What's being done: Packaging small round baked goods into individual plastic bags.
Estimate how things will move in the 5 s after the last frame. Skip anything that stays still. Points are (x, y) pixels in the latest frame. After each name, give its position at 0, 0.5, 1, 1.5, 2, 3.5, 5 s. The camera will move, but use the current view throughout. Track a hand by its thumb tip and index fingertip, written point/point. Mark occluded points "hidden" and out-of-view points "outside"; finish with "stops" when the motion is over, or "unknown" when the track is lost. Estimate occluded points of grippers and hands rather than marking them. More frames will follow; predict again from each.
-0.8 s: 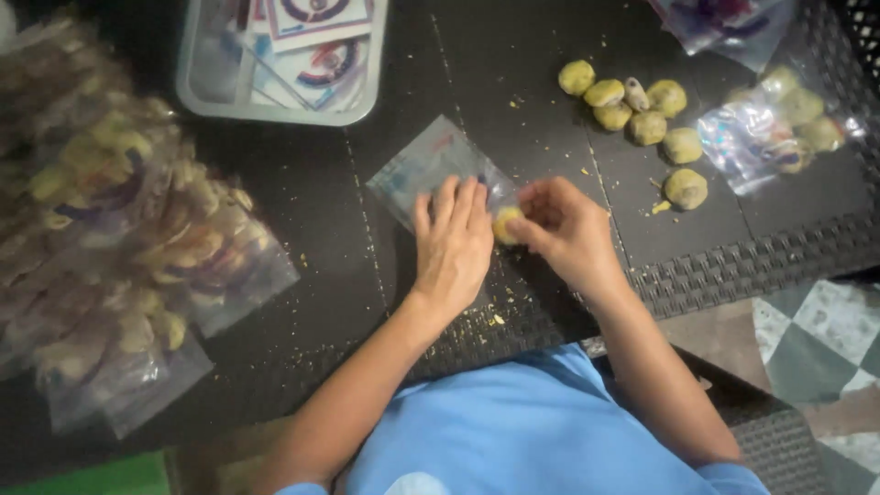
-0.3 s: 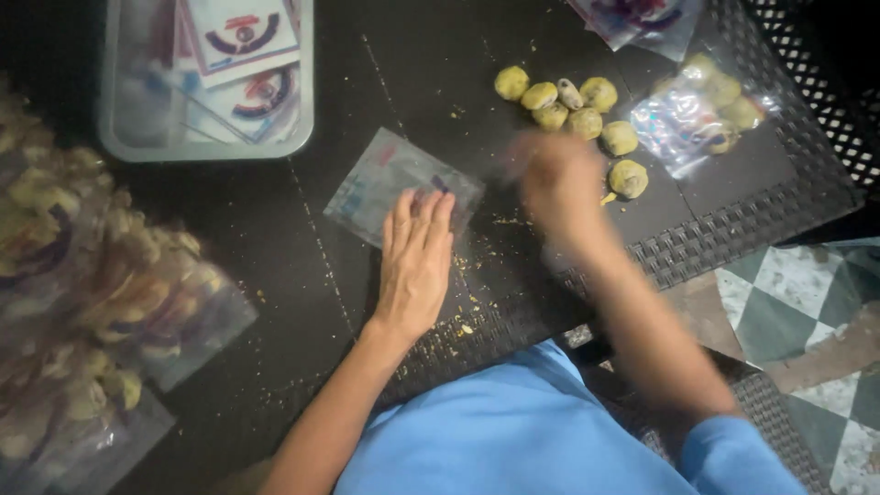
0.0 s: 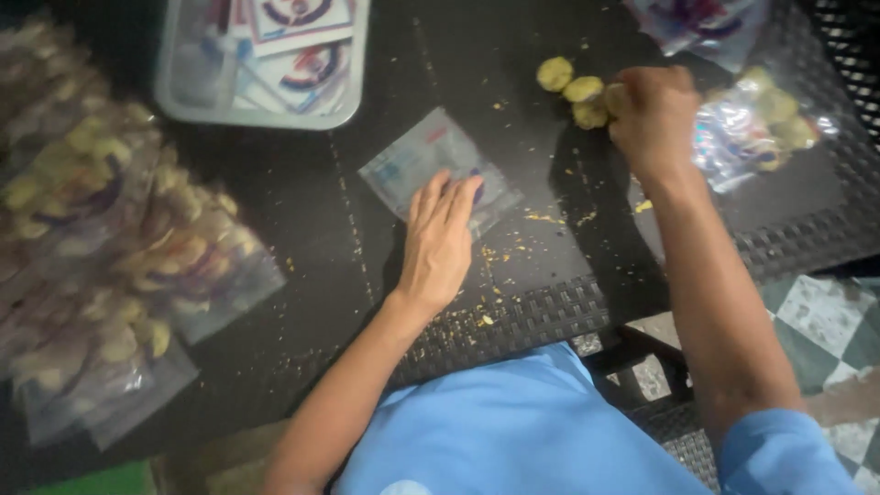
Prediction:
clear printed plastic bag: (437, 175) (428, 176) (428, 178) (420, 179) (387, 171) (396, 171) (440, 181)
round yellow pastry: hidden hidden hidden hidden hidden (357, 156) (395, 175)
round yellow pastry: (617, 99) hidden hidden hidden hidden (381, 139) (422, 161)
round yellow pastry: (583, 89) (583, 89) (538, 185) (488, 206) hidden (420, 130) (453, 143)
left hand: (458, 215)/(477, 180) (478, 211)/(477, 179) (468, 214)/(477, 178) (467, 221)/(471, 194) (444, 214)/(446, 179) (369, 205)/(368, 171) (465, 221)/(461, 193)
right hand: (609, 104)/(610, 86) (534, 180)/(521, 179) (531, 184)/(553, 162) (479, 226)/(489, 180) (456, 212)/(457, 211) (458, 187)/(437, 136) (577, 133)/(586, 104)

